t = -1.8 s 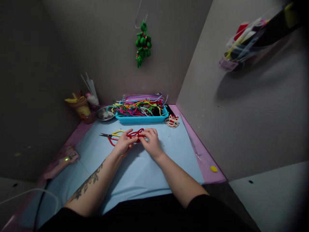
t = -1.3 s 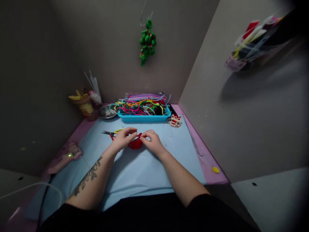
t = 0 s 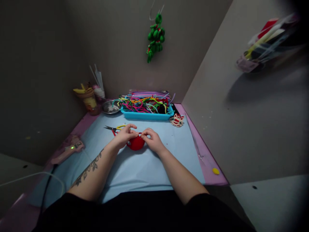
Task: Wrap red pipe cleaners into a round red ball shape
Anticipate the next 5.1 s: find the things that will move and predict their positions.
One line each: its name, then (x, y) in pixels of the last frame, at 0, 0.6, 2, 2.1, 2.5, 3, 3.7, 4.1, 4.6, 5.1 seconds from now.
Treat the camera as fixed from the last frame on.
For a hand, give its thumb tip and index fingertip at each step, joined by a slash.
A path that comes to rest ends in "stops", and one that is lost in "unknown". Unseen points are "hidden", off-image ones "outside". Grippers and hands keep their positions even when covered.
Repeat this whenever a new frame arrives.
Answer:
red pipe cleaner ball: (136, 142) (137, 139) (138, 136) (140, 135) (141, 136) (141, 134) (140, 133) stops
left hand: (140, 134)/(136, 128) (138, 132)/(136, 126) (136, 130)/(135, 122) (137, 132)/(136, 122) (140, 134)/(139, 124) (140, 134)/(138, 123) (138, 129)/(136, 121) stops
right hand: (142, 136)/(141, 138) (143, 135)/(143, 135) (145, 137)/(148, 133) (146, 136)/(149, 132) (146, 136)/(150, 132) (146, 135)/(149, 131) (142, 135)/(143, 123) stops

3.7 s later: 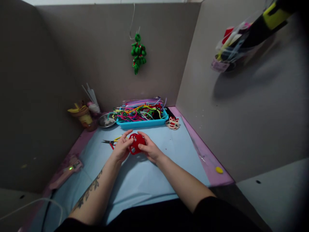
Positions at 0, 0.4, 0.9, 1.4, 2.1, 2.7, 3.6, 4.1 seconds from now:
left hand: (134, 140)/(132, 131) (135, 140)/(131, 131) (135, 140)/(130, 131) (134, 139)/(130, 132) (132, 137)/(129, 133) (133, 138)/(131, 137) stops
right hand: (139, 145)/(139, 132) (139, 147)/(140, 131) (138, 148)/(140, 132) (138, 149)/(139, 132) (139, 146)/(142, 131) (139, 144)/(137, 143) (143, 141)/(141, 142) (142, 142)/(141, 144)

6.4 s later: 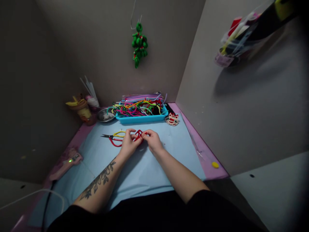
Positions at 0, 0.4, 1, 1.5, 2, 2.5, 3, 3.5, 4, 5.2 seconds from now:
red pipe cleaner ball: (138, 136) (139, 138) (139, 136) (140, 136) (138, 137) (139, 134) (140, 133) (136, 128) (137, 129) (134, 131)
left hand: (143, 138)/(136, 132) (143, 140)/(134, 136) (143, 137)/(134, 135) (143, 139)/(134, 136) (134, 131)/(133, 132) (135, 133)/(136, 130) (136, 133)/(137, 131) stops
right hand: (142, 134)/(144, 135) (147, 130)/(150, 132) (143, 133)/(144, 135) (146, 133)/(146, 136) (145, 129)/(144, 130) (144, 131)/(141, 128) (145, 130)/(143, 128) (139, 135)/(140, 130) (137, 136)/(137, 135) (140, 133)/(135, 131)

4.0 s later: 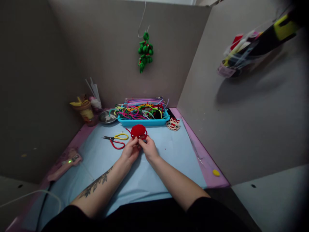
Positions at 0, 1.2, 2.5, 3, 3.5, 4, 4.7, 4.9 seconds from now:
red pipe cleaner ball: (139, 132) (136, 134) (141, 135) (141, 137) (142, 136) (141, 138) (140, 138) (138, 138)
left hand: (138, 137)/(139, 135) (139, 137)/(138, 131) (141, 139)/(139, 138) (140, 139)/(137, 139) (140, 139)/(136, 139) (140, 139)/(139, 139) (135, 136)/(131, 132) (134, 135)/(131, 133)
right hand: (138, 139)/(139, 139) (142, 137)/(137, 134) (145, 140)/(145, 132) (144, 136)/(144, 130) (144, 138)/(145, 130) (142, 141)/(143, 131) (141, 143)/(140, 133) (140, 143)/(140, 133)

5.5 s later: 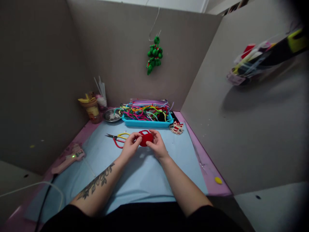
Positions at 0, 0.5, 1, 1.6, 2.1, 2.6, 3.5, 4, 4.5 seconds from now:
red pipe cleaner ball: (146, 138) (147, 140) (146, 140) (146, 141) (143, 148) (142, 140) stops
right hand: (147, 142)/(150, 132) (147, 143)/(148, 138) (146, 144)/(146, 140) (145, 145)/(144, 141) (147, 145)/(145, 139) (148, 140)/(146, 138) (148, 140)/(145, 139) (147, 141)/(144, 141) (147, 141)/(145, 143)

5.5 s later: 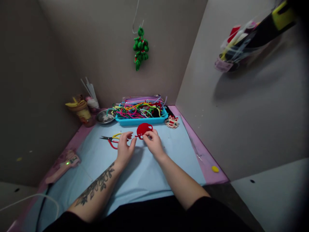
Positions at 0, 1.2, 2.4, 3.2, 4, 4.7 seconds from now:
red pipe cleaner ball: (144, 131) (142, 135) (141, 137) (143, 136) (142, 136) (141, 132)
left hand: (137, 139)/(133, 133) (137, 140)/(137, 141) (134, 139)/(136, 141) (137, 139)/(137, 140) (137, 137)/(136, 139) (137, 138)/(136, 135)
right hand: (144, 135)/(144, 137) (141, 140)/(140, 143) unknown

